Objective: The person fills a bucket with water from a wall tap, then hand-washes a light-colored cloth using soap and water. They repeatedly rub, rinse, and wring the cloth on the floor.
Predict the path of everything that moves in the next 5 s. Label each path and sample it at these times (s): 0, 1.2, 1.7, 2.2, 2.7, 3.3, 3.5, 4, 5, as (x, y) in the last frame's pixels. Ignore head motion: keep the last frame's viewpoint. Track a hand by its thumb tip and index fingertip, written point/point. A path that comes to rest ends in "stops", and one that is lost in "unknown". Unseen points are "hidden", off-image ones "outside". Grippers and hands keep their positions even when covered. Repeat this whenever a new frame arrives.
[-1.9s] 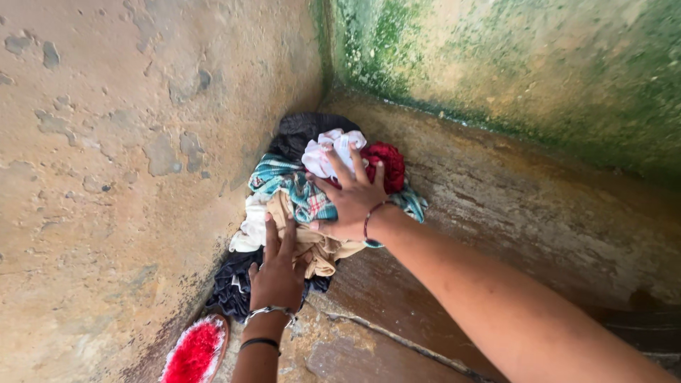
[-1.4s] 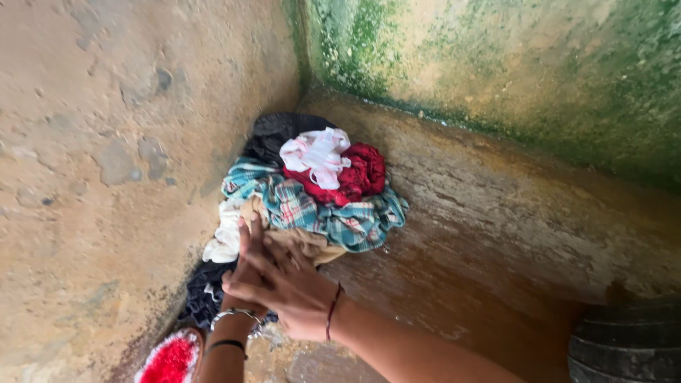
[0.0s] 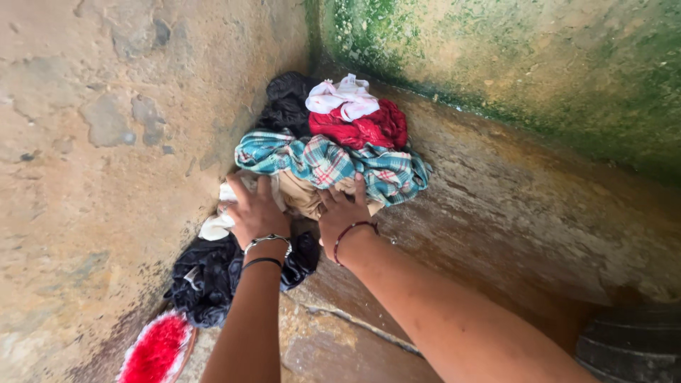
white cloth: (226, 213) (245, 257) outside outside outside outside outside stops
left hand: (275, 205)/(262, 173) (240, 281)/(231, 254) outside/(250, 379) outside outside outside outside outside outside
right hand: (325, 238)/(322, 204) (323, 242)/(311, 229) (299, 366)/(278, 354) outside outside outside outside outside outside

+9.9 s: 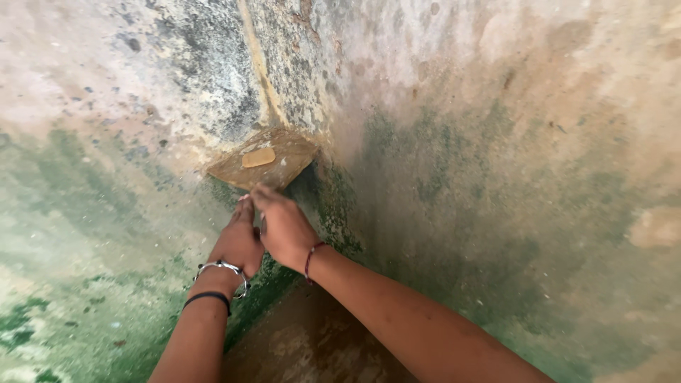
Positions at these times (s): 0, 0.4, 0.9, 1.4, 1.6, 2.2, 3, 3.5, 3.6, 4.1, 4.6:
left hand: (256, 230)/(246, 193) (184, 270)/(149, 197) outside outside outside outside unknown
right hand: (272, 221)/(252, 189) (191, 277)/(163, 219) outside unknown

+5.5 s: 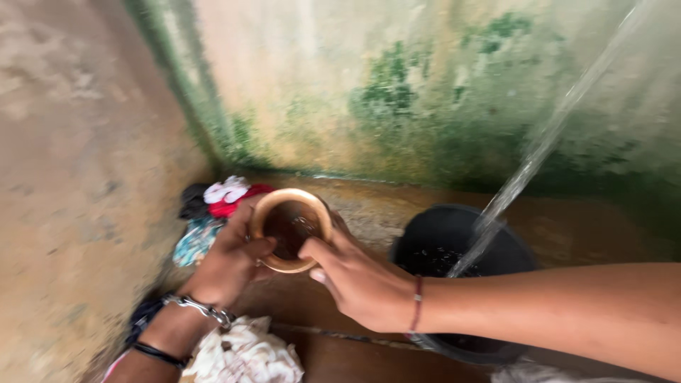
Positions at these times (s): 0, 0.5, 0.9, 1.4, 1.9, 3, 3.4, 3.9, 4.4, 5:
white cloth: (247, 356) (247, 356) (247, 356) (247, 356) (247, 356) (247, 356) (247, 356) outside outside outside
small copper pot: (292, 230) (477, 240) (465, 255) (463, 257) (499, 232) (314, 265) (274, 315) (269, 319) outside outside
left hand: (272, 241)/(278, 202) (447, 251)/(450, 221) (430, 231)/(428, 249) (428, 232)/(429, 245) (450, 219)/(448, 228) (294, 267)/(290, 246) (259, 326)/(254, 308) (264, 358)/(263, 337) outside outside
right hand: (313, 275)/(303, 257) (493, 269)/(493, 261) (471, 266)/(472, 269) (464, 273)/(458, 272) (495, 252)/(494, 245) (323, 281)/(329, 274) (289, 338)/(296, 317) (293, 323)/(292, 316) outside outside

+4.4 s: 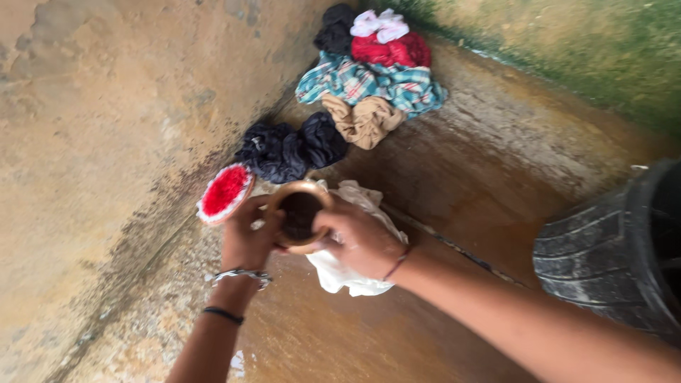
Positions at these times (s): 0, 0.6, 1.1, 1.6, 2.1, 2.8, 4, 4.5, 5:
white cloth: (353, 250) (353, 250) (345, 217) (353, 203) (358, 212) (363, 208) (337, 221) (347, 229) (332, 228)
small copper pot: (300, 216) (235, 258) (240, 262) stops
left hand: (281, 209)/(279, 200) (199, 240)/(195, 238) (337, 212)/(321, 202) (342, 225)/(334, 213) (338, 210)/(328, 213) (345, 204)/(335, 207) (294, 206)/(313, 222) (334, 230)/(298, 224) (335, 236)/(322, 230)
right hand: (320, 247)/(322, 235) (262, 287)/(241, 261) (346, 209)/(352, 194) (355, 232)/(357, 215) (351, 213)/(352, 204) (352, 213)/(353, 207) (330, 219)/(331, 219) (348, 233)/(356, 219) (339, 240)/(341, 233)

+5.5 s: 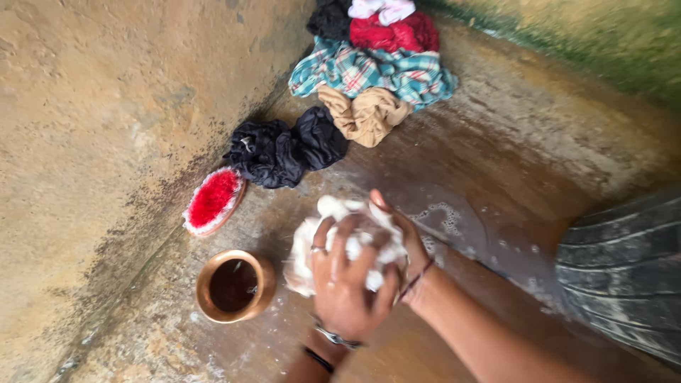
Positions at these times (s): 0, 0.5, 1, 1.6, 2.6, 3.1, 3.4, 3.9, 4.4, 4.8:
white cloth: (349, 247) (374, 263) (331, 256) (366, 292) (372, 298) stops
small copper pot: (235, 285) (235, 285) (235, 285) (235, 285) (273, 269) (304, 227) (310, 218) (326, 182) (320, 178) (280, 217)
left hand: (390, 268)/(381, 236) (384, 257)/(376, 222) (273, 198)/(299, 207) (301, 262)/(299, 253) (252, 293)/(245, 256) (335, 248)/(334, 228) (305, 235)/(301, 212) (329, 235)/(331, 216) (346, 221)/(341, 206) (263, 233)/(262, 254)
right hand: (378, 199)/(339, 214) (339, 187)/(319, 199) (332, 199)/(330, 219) (351, 278)/(351, 235) (299, 303)/(299, 267) (331, 249)/(333, 209) (334, 243)/(329, 201) (370, 213)/(334, 181) (369, 220)/(338, 220) (308, 241)/(300, 194)

